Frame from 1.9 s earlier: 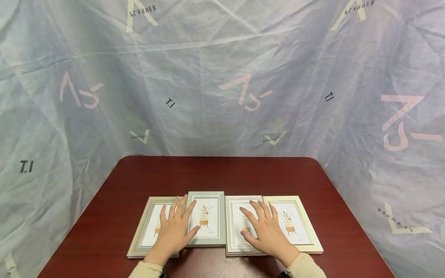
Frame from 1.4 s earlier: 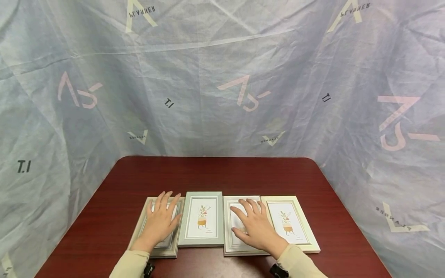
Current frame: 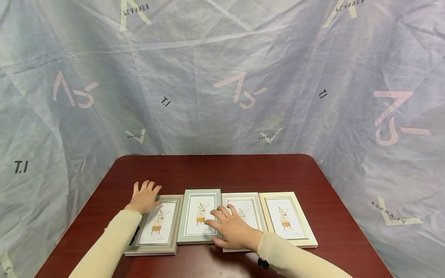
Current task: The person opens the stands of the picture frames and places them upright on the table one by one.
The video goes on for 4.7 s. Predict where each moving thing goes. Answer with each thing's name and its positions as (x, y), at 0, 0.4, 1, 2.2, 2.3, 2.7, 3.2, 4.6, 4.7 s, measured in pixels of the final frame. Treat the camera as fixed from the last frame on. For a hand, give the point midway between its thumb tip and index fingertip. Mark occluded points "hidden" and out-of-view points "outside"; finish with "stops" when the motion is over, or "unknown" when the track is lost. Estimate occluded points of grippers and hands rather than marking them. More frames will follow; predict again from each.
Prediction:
champagne silver picture frame: (156, 223) (156, 223) (156, 223) (155, 221) (154, 221) (153, 221) (149, 212) (181, 187) (183, 188)
left hand: (162, 195) (163, 197) (164, 198) (157, 192) (157, 192) (154, 192) (150, 182) (174, 170) (176, 171)
right hand: (209, 231) (203, 236) (204, 231) (230, 208) (231, 207) (235, 206) (241, 204) (247, 197) (247, 197)

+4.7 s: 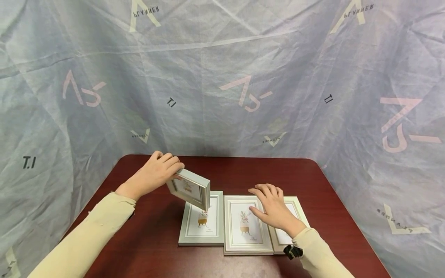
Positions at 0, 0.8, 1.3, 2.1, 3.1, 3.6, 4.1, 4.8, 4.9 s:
champagne silver picture frame: (188, 189) (199, 194) (209, 200) (217, 206) (222, 209) stops
left hand: (180, 172) (190, 179) (197, 184) (204, 188) (208, 194) stops
right hand: (251, 200) (249, 197) (244, 196) (234, 202) (228, 205) (228, 205) (230, 204) (232, 204) (233, 203)

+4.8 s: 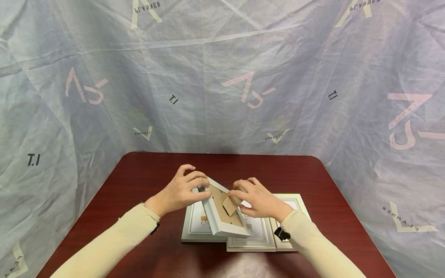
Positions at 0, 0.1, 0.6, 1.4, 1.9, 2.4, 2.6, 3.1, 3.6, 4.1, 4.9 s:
champagne silver picture frame: (225, 207) (225, 207) (224, 206) (222, 206) (220, 206) (216, 206) (215, 205) (213, 202) (210, 200) (207, 202) (207, 202)
left hand: (208, 192) (208, 192) (208, 192) (208, 191) (207, 191) (204, 191) (204, 191) (204, 188) (206, 186) (204, 182) (205, 179)
right hand: (235, 201) (236, 201) (237, 200) (236, 200) (244, 196) (248, 195) (249, 194) (250, 192) (252, 191) (250, 195) (235, 203)

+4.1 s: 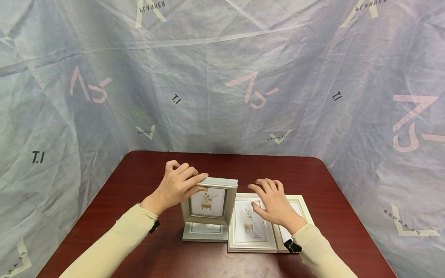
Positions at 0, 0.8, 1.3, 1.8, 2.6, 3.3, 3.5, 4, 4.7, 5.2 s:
champagne silver picture frame: (209, 202) (208, 202) (208, 201) (208, 202) (197, 197) (179, 191) (173, 190) (162, 194) (152, 203) (149, 208)
left hand: (206, 182) (207, 179) (207, 178) (206, 178) (196, 171) (176, 165) (169, 164) (157, 169) (144, 177) (140, 184)
right hand: (252, 195) (237, 203) (234, 204) (233, 203) (222, 197) (204, 187) (197, 186) (187, 187) (176, 193) (172, 198)

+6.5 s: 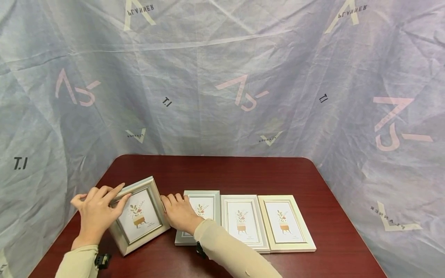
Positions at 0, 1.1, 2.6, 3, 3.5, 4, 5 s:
left hand: (126, 189) (147, 179) (198, 188) (205, 191) (206, 190) (205, 191) (202, 194)
right hand: (163, 205) (180, 200) (221, 194) (225, 196) (227, 195) (231, 193) (228, 199)

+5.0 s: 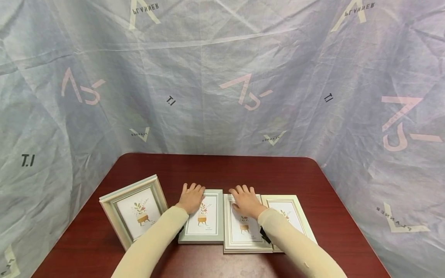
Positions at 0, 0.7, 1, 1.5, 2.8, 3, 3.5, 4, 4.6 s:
right hand: (231, 198) (232, 197) (231, 196) (235, 192) (242, 191) (243, 192) (244, 193) stops

